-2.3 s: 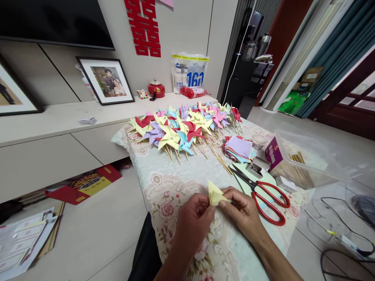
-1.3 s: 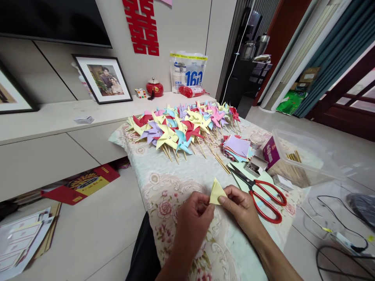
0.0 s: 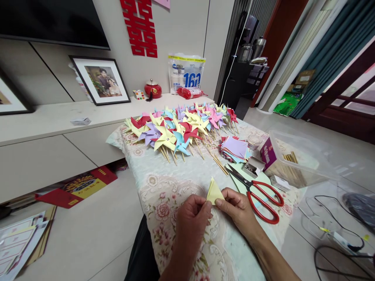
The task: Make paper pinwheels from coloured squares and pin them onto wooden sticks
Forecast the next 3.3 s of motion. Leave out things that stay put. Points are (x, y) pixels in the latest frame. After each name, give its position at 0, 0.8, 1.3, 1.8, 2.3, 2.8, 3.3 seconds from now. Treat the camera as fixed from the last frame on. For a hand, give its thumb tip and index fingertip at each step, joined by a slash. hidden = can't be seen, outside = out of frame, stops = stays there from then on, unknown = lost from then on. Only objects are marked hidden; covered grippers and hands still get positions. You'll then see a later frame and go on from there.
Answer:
folded yellow paper square: (214, 192) (210, 198) (215, 227) (212, 248) (211, 253) (206, 246) (201, 247)
left hand: (211, 201)/(209, 207) (209, 206)/(206, 213) (210, 230)/(202, 239) (207, 247)/(203, 252) (198, 255)/(202, 261) (199, 252)/(199, 261) (200, 256)/(201, 240)
right hand: (216, 200)/(221, 208) (216, 205)/(219, 212) (210, 233)/(209, 194) (209, 241)/(215, 201) (207, 257)/(204, 249) (212, 242)/(213, 255) (211, 242)/(211, 252)

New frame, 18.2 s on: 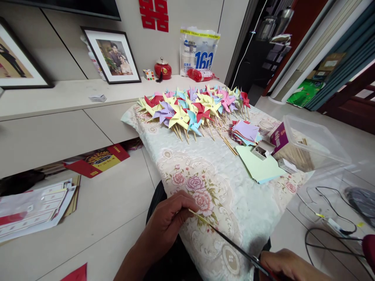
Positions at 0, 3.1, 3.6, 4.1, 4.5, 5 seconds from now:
folded yellow paper square: (201, 218) (207, 217) (206, 212) (209, 199) (214, 169) (215, 154)
red-handled scissors: hidden hidden hidden (266, 174) (261, 170) (263, 168)
left hand: (189, 208)/(199, 213) (201, 212)/(206, 214) (199, 207)/(203, 210) (205, 193)/(202, 194) (214, 169)/(211, 166) (213, 152)/(210, 153)

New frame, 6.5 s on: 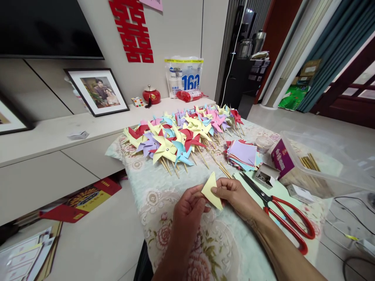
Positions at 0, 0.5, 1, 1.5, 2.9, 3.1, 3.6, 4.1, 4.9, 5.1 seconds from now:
folded yellow paper square: (211, 192) (210, 194) (210, 195) (210, 195) (209, 194) (209, 194) (211, 199) (216, 207) stops
left hand: (207, 197)/(205, 186) (207, 196)/(207, 189) (207, 196)/(207, 189) (206, 196)/(204, 189) (206, 195)/(206, 201) (206, 195)/(206, 202) (207, 197)/(206, 206) (213, 202)/(211, 210) stops
right hand: (209, 190)/(216, 195) (208, 192)/(213, 197) (207, 193)/(213, 197) (215, 179)/(213, 195) (211, 194)/(207, 175) (211, 193)/(207, 175) (223, 180)/(210, 179) (219, 190)/(207, 184) stops

